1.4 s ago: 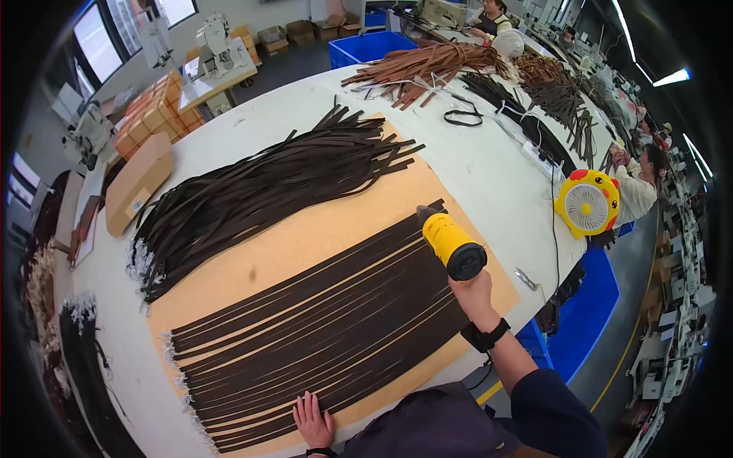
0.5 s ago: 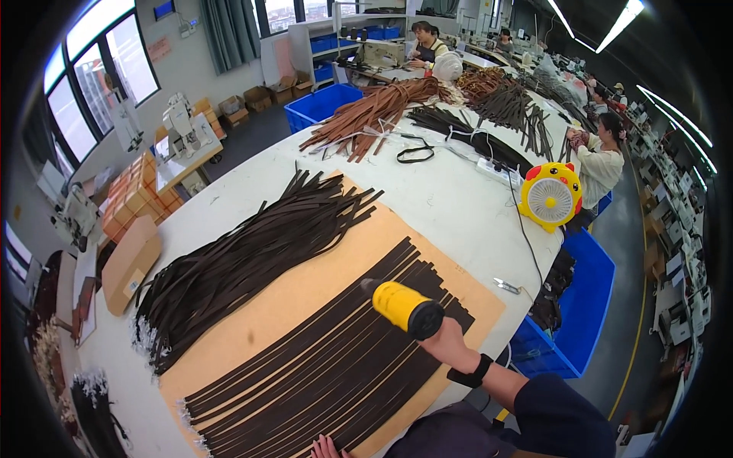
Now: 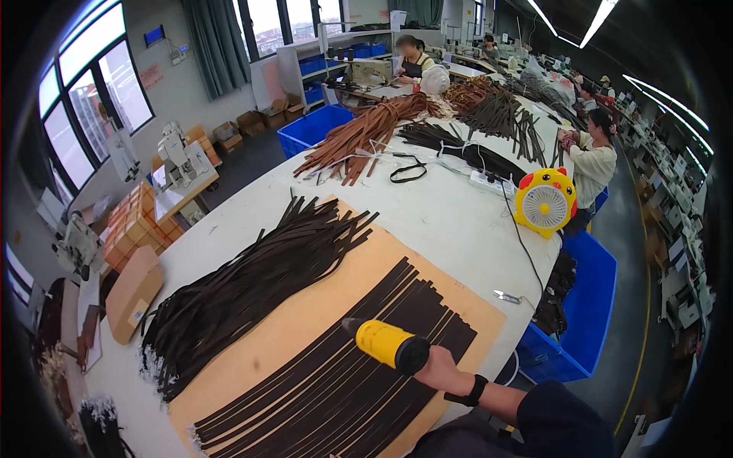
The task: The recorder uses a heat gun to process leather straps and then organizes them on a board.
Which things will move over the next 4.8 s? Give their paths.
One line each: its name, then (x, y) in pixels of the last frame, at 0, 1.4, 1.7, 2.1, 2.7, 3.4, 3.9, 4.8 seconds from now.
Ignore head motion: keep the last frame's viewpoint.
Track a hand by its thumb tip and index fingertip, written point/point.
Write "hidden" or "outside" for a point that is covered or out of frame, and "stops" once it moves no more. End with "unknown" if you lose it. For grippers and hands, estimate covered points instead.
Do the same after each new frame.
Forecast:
yellow heat gun: (387, 343) (392, 355) (373, 371) (415, 347) (407, 395) (470, 367) (477, 370) (453, 339)
right hand: (404, 367)/(408, 353) (405, 379)/(408, 367) (396, 384)/(399, 370) (424, 373)/(428, 360) (433, 404)/(436, 390) (475, 398)/(475, 389) (487, 397)/(488, 391) (467, 366)/(467, 348)

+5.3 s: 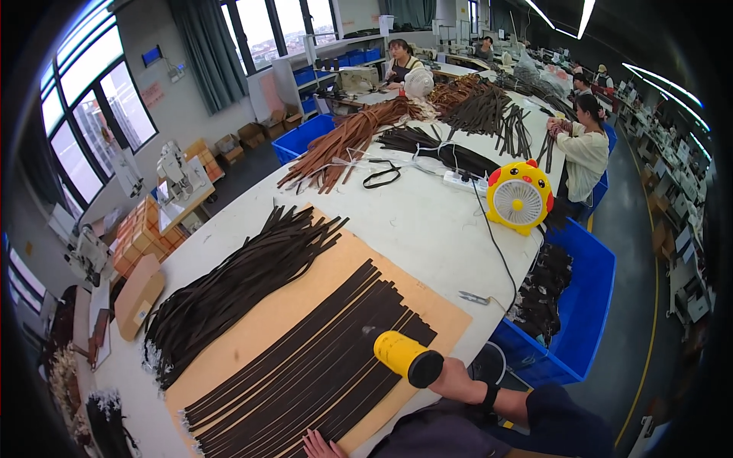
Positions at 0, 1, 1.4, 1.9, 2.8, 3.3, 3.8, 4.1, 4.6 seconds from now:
yellow heat gun: (403, 356) (391, 387) (418, 362) (425, 379) (404, 356) (357, 348) (396, 342) (411, 395) (401, 388)
row of flat dark leather straps: (313, 374) (313, 374) (313, 374) (313, 374) (313, 388) (314, 392) (315, 392) (316, 383) (309, 382)
left hand: (333, 441)/(316, 430) (332, 441)/(316, 430) (332, 440)/(316, 429) (331, 442)/(317, 431) (356, 386)/(340, 369) (372, 403)/(349, 378) (363, 427)/(344, 407) (344, 439)/(320, 427) outside/(314, 457)
right hand: (419, 377)/(422, 363) (416, 398)/(415, 383) (437, 382)/(436, 365) (443, 400)/(444, 381) (420, 377)/(417, 366) (378, 359)/(376, 349) (416, 365)/(410, 352) (436, 403)/(429, 391) (418, 407)/(417, 394)

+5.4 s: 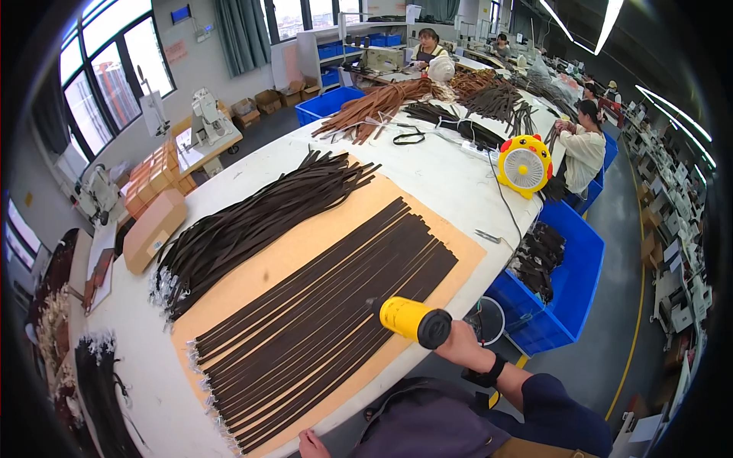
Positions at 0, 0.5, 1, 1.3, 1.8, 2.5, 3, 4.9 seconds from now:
yellow heat gun: (410, 319) (387, 297) (415, 287) (420, 278) (419, 298) (425, 272) (416, 280) (424, 280)
left hand: (312, 432)/(311, 432) (308, 429)/(308, 433) (317, 401)/(303, 391) (322, 397)/(308, 387) (321, 397)/(307, 386) unknown
right hand: (431, 344)/(431, 333) (408, 318)/(411, 305) (428, 307)/(432, 298) (428, 304)/(427, 289) (430, 319)/(431, 304) (430, 299)/(435, 290) (422, 307)/(428, 297) (430, 304)/(436, 291)

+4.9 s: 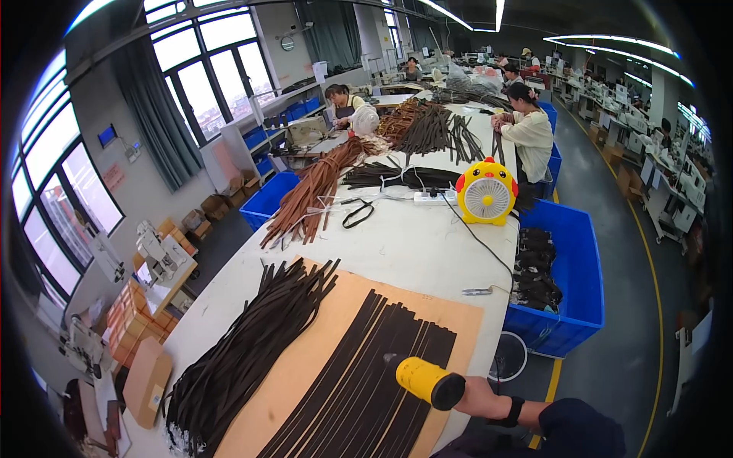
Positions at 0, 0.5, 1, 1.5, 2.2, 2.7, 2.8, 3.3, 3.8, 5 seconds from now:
yellow heat gun: (426, 380) (426, 391) (432, 404) (425, 389) outside outside outside outside outside outside
right hand: (442, 401)/(443, 385) (446, 408)/(446, 392) (456, 415)/(455, 401) (446, 412)/(439, 397) outside outside outside outside outside outside

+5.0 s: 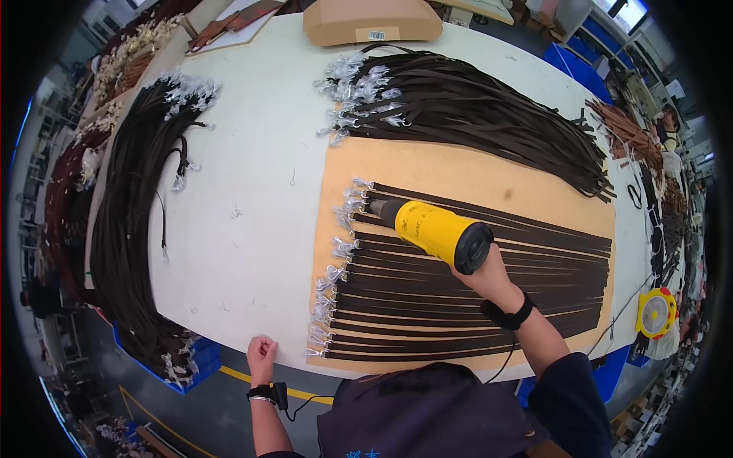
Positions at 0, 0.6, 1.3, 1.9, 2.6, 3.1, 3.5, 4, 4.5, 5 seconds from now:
yellow heat gun: (436, 230) (441, 214) (421, 281) (408, 321) (395, 350) (326, 200) (310, 234) (319, 223) (387, 235) (445, 275)
left hand: (275, 344)/(271, 346) (275, 342)/(271, 343) (275, 339)/(271, 341) (276, 337)/(272, 338) (276, 334)/(273, 334) (274, 374)/(274, 375) (291, 375)/(291, 375) (286, 366)/(286, 365) (194, 377)/(192, 371) (171, 281)/(154, 271)
right hand: (450, 260)/(453, 241) (453, 246)/(455, 233) (443, 304)/(445, 291) (433, 338)/(436, 325) (424, 364)/(425, 349) (344, 239)/(341, 221) (332, 276)/(327, 254) (338, 275)/(337, 253) (392, 300)/(396, 273) (433, 336)/(443, 312)

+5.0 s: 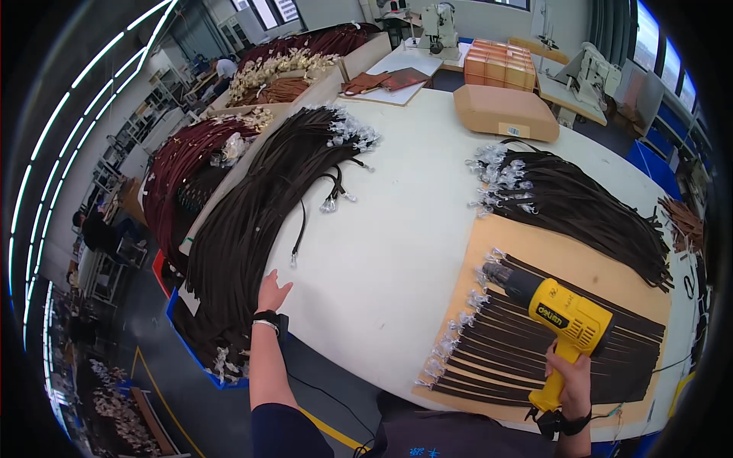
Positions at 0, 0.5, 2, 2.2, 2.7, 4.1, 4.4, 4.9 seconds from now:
yellow heat gun: (565, 314) (562, 342) (536, 354) (507, 390) (543, 385) (634, 421) (645, 406) (633, 403)
left hand: (291, 284)/(274, 269) (347, 192)/(344, 189) (378, 386)/(383, 385) (400, 410)/(405, 408) (415, 408)/(420, 405) (567, 415)/(578, 403) (566, 409)/(577, 397) (564, 410)/(575, 394)
right hand: (549, 359)/(557, 343) (543, 375)/(557, 369) (533, 392)/(537, 380) (522, 405)/(525, 393) (538, 414)/(544, 405) (632, 437)/(637, 430) (634, 426)/(639, 419) (630, 420)/(633, 415)

